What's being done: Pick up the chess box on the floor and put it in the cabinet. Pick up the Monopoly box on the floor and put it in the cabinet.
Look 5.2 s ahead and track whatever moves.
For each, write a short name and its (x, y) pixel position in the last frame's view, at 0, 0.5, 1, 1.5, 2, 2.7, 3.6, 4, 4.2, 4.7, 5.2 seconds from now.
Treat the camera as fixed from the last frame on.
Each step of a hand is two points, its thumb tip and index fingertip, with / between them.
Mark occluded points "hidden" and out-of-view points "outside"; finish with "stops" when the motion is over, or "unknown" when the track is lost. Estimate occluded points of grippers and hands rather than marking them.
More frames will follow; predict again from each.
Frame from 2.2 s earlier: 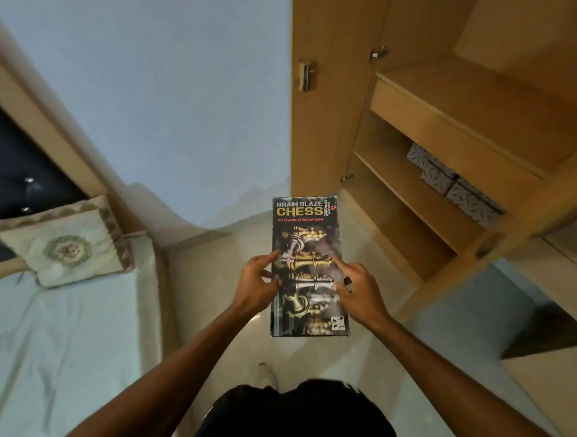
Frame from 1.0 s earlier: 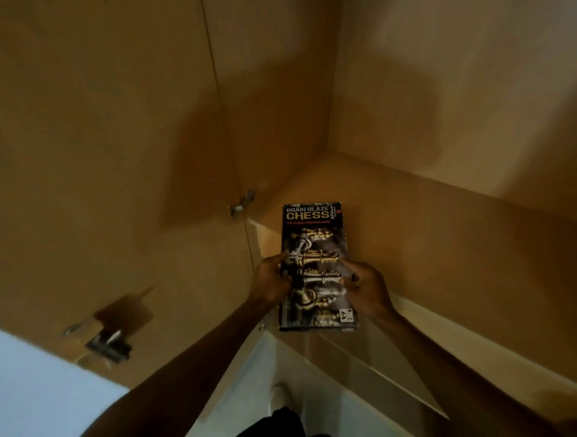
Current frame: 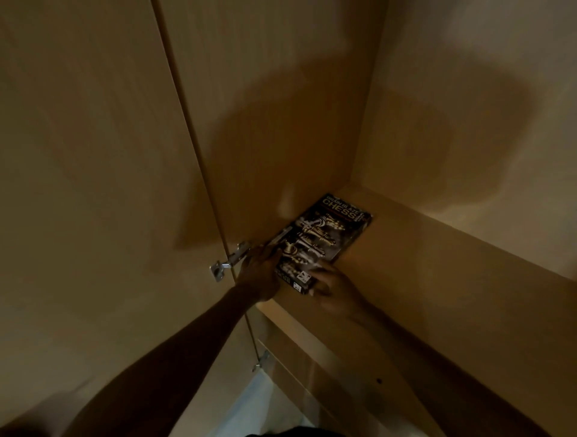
left hand: (275, 274)/(281, 244) (238, 358)/(236, 341) outside unknown
right hand: (311, 291)/(306, 267) (284, 338)/(276, 317) outside unknown

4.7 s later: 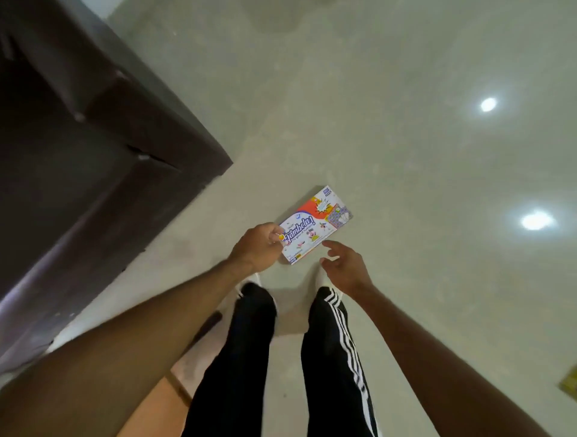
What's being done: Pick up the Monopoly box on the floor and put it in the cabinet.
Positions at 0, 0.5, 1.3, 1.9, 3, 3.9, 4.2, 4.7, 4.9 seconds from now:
white Tambola game box: (311, 224) (314, 224) (414, 301) outside outside outside outside outside outside
left hand: (280, 246)/(284, 235) (301, 224)/(300, 209) (389, 297)/(423, 249) outside unknown
right hand: (321, 261)/(322, 244) (308, 242)/(320, 231) (400, 354)/(452, 340) outside unknown

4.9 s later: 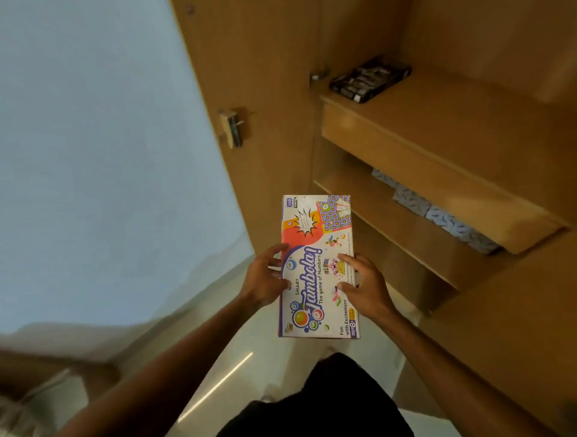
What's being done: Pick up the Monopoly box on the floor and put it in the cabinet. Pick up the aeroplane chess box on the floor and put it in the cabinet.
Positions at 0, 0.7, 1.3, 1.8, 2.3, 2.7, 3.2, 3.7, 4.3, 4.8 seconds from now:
white Tambola game box: (318, 265) (367, 147) (370, 114) (369, 98) (368, 95) (356, 94) (356, 94) hidden hidden hidden
left hand: (291, 283)/(288, 248) (350, 117)/(353, 96) (356, 89)/(363, 68) (340, 83)/(350, 71) (342, 88)/(346, 74) (329, 122)/(332, 116) (270, 230)/(265, 222) outside outside unknown
right hand: (341, 286)/(339, 257) (388, 121)/(391, 104) (388, 81)/(391, 72) (367, 93)/(368, 85) (366, 92)/(366, 82) (358, 110)/(354, 105) (297, 198)/(289, 197) (217, 407)/(203, 411) outside unknown

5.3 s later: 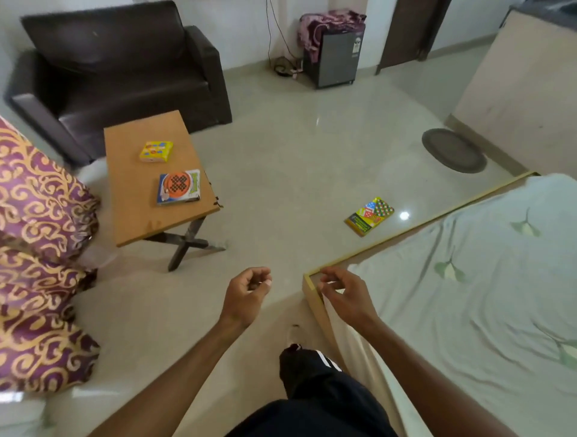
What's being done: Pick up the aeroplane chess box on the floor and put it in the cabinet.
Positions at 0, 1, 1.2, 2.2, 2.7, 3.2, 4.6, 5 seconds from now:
yellow Ludo and Snakes & Ladders box: (370, 216) (370, 216) (370, 216) (370, 216) (369, 215) (378, 186) (250, 205) (201, 332)
left hand: (270, 282)/(272, 272) (307, 93)/(312, 91) (345, 89)/(350, 89) (419, 168)/(417, 173) (378, 212)/(378, 221) (387, 181)/(386, 189) (266, 187)/(263, 199) (228, 309)/(227, 351)
right hand: (322, 284)/(320, 272) (329, 109)/(332, 104) (358, 109)/(362, 107) (393, 174)/(393, 178) (371, 206)/(366, 211) (375, 176)/(372, 183) (245, 190)/(231, 200) (189, 301)/(173, 338)

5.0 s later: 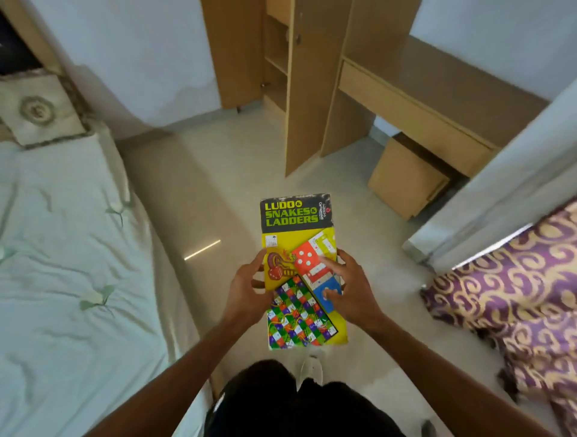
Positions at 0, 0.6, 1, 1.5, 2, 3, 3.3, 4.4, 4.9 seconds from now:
yellow Ludo and Snakes & Ladders box: (302, 270) (217, 123) (202, 64) (212, 13) outside outside outside outside hidden
left hand: (282, 288)/(268, 248) (206, 138)/(197, 122) (194, 76)/(186, 64) (206, 21)/(200, 16) outside outside outside outside (196, 5)/(194, 2)
right hand: (324, 291)/(321, 259) (235, 140)/(232, 120) (218, 85)/(217, 70) (225, 33)/(225, 23) outside outside outside outside outside

